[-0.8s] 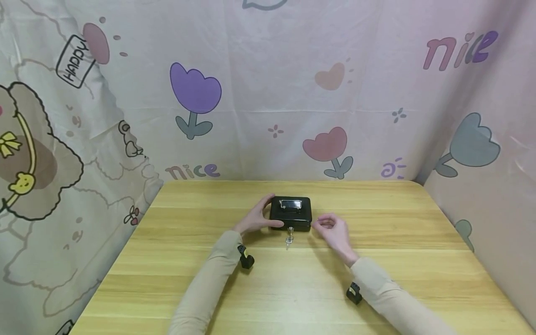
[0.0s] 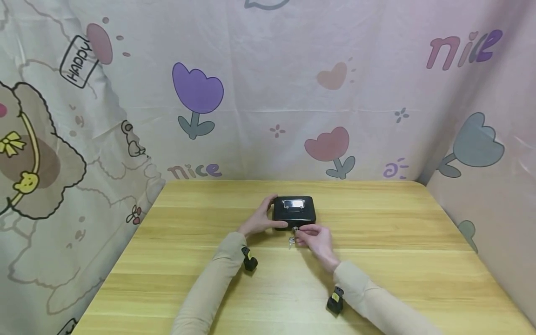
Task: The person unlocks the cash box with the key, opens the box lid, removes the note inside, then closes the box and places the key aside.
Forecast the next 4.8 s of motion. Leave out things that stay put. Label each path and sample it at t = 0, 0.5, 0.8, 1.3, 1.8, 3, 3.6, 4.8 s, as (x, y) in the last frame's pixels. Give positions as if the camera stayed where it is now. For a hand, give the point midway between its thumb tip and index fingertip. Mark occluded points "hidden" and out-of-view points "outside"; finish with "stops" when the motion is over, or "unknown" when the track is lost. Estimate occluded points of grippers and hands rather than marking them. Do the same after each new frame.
right hand: (293, 234) (291, 236) (292, 237) (293, 237) (301, 230) (306, 216) (306, 214) (309, 201)

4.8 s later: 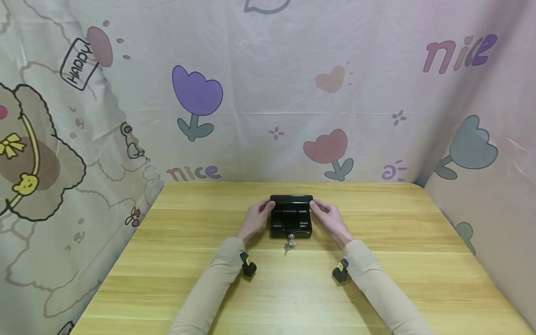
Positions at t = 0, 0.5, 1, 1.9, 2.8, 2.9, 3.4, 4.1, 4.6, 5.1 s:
left hand: (268, 201) (267, 202) (267, 200) (272, 220) stops
right hand: (308, 202) (307, 200) (306, 201) (304, 207) (288, 219) (287, 219) (283, 222) (285, 223) (285, 222) (289, 219)

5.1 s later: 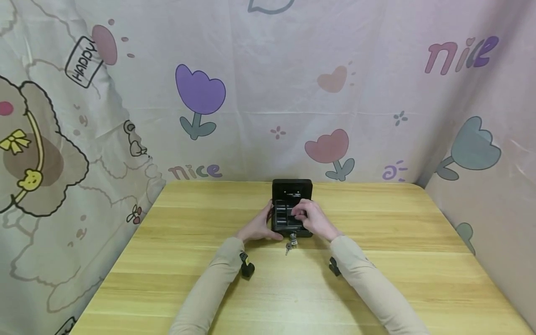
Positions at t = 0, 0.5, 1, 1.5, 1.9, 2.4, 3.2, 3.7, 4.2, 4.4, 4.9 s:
black coin tray: (292, 215) (304, 215) (329, 212) (336, 211) (334, 212) (334, 212) (334, 211) (339, 211) stops
right hand: (290, 218) (304, 218) (329, 217) (336, 216) (333, 215) (334, 216) (325, 212) (306, 213) (291, 215) (288, 216) (283, 217)

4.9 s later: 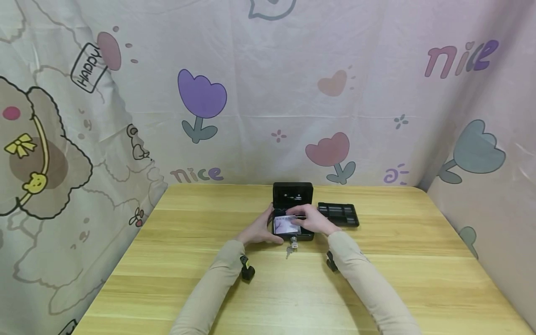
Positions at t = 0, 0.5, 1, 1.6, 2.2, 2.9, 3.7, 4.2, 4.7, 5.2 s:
folded purple banknote: (287, 225) (287, 225) (287, 225) (288, 224) (288, 224) (292, 217) (311, 229) (326, 237) (334, 243) (336, 246)
right hand: (283, 220) (281, 221) (278, 220) (278, 219) (281, 214) (287, 205) (305, 217) (321, 227) (330, 233) (329, 236)

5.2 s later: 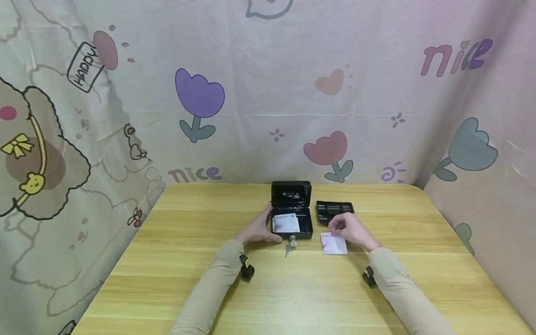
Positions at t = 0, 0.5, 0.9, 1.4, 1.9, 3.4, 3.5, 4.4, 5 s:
right hand: (328, 234) (327, 233) (327, 232) (324, 230) (315, 227) (282, 220) (281, 221) stops

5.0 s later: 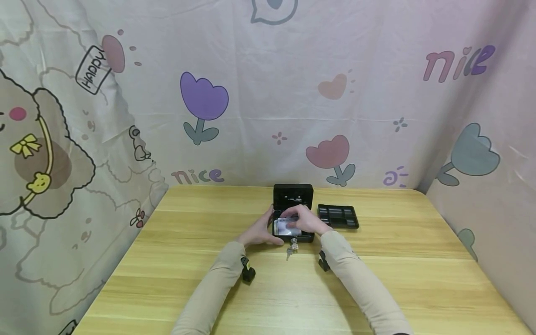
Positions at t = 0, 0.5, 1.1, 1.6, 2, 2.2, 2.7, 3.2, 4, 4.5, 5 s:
folded pale blue banknote: (289, 226) (290, 225) (291, 226) (293, 222) (297, 220) (301, 221) (319, 227) (337, 233) (358, 239) (364, 244) (364, 246)
right hand: (278, 224) (279, 221) (280, 220) (285, 212) (290, 210) (293, 211) (311, 216) (330, 223) (350, 227) (355, 232) (354, 236)

